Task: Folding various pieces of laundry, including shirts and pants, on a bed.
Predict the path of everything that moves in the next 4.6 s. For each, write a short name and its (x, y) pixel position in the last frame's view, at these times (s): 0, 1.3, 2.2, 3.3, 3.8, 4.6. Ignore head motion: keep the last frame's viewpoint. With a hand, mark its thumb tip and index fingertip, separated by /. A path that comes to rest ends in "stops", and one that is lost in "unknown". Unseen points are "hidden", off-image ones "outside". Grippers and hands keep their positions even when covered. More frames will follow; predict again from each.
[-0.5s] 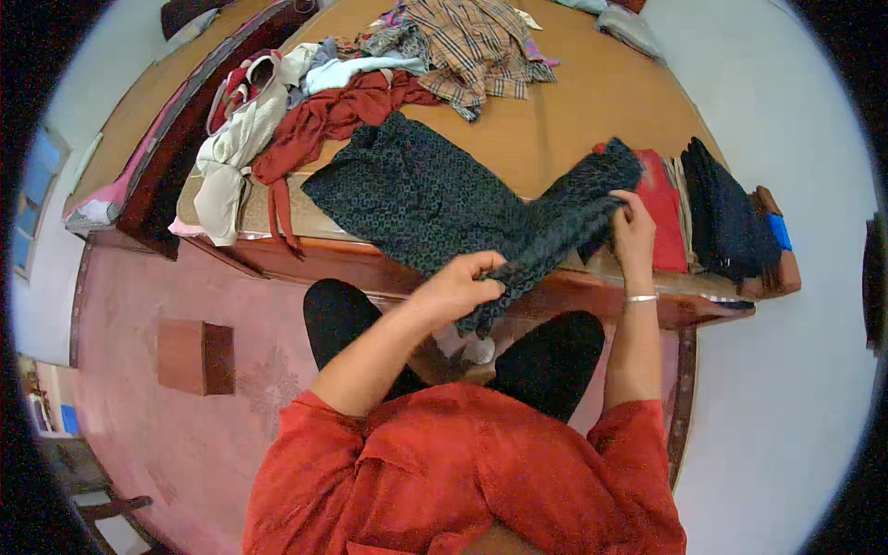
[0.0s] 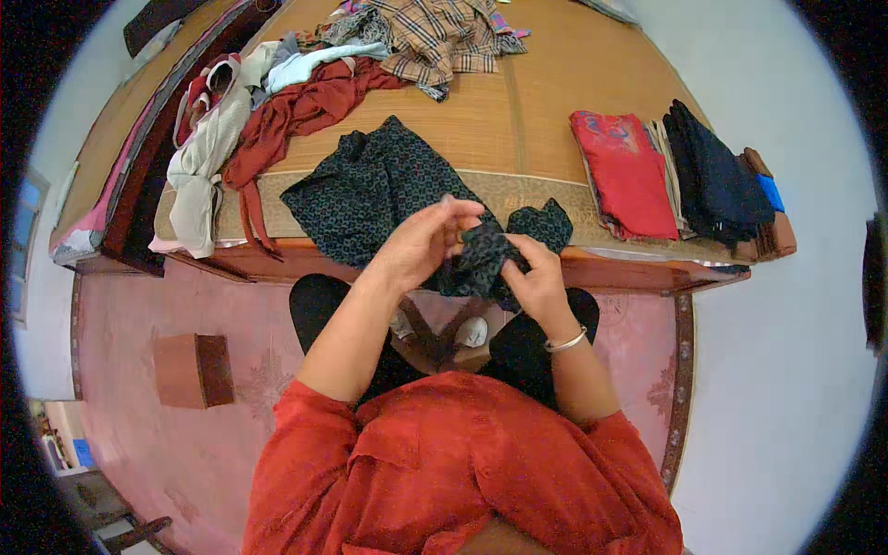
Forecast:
left hand: (457, 213)/(479, 215) (451, 274)/(453, 252) (440, 278)/(447, 259) (462, 271)/(460, 271) (463, 261)/(466, 256) (473, 268)/(471, 257)
right hand: (502, 263)/(505, 229) (509, 269)/(511, 255) (496, 284)/(498, 276) (485, 305)/(483, 295) (479, 307)/(477, 294) (482, 299)/(482, 288)

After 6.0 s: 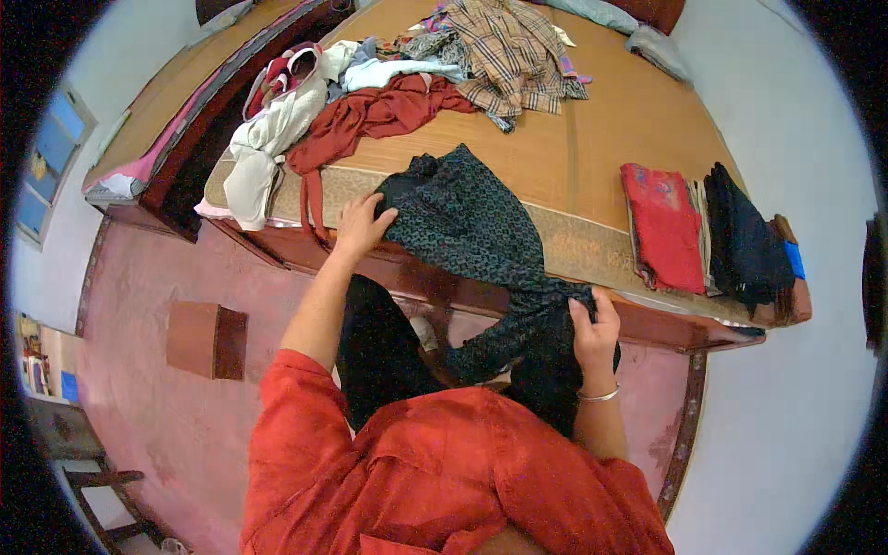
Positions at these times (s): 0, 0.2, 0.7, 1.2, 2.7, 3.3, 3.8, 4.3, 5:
dark green patterned shirt: (488, 243) (500, 242) (516, 268) (556, 323) (561, 295) (565, 307) (570, 294) (568, 281) (538, 220)
left hand: (395, 214)/(384, 194) (395, 243)/(389, 213) (432, 140)/(434, 133) (466, 331)/(459, 328) (442, 184)/(438, 180) (491, 220)/(489, 209) (465, 161)/(465, 166) (443, 137)/(453, 121) (323, 168)/(330, 156)
right hand: (572, 301)/(575, 294) (599, 287)/(602, 279) (676, 288)/(672, 280) (641, 323)/(632, 316) (651, 317)/(643, 307) (653, 321)/(644, 311) (673, 319)/(665, 309) (700, 315)/(693, 298) (640, 327)/(649, 314)

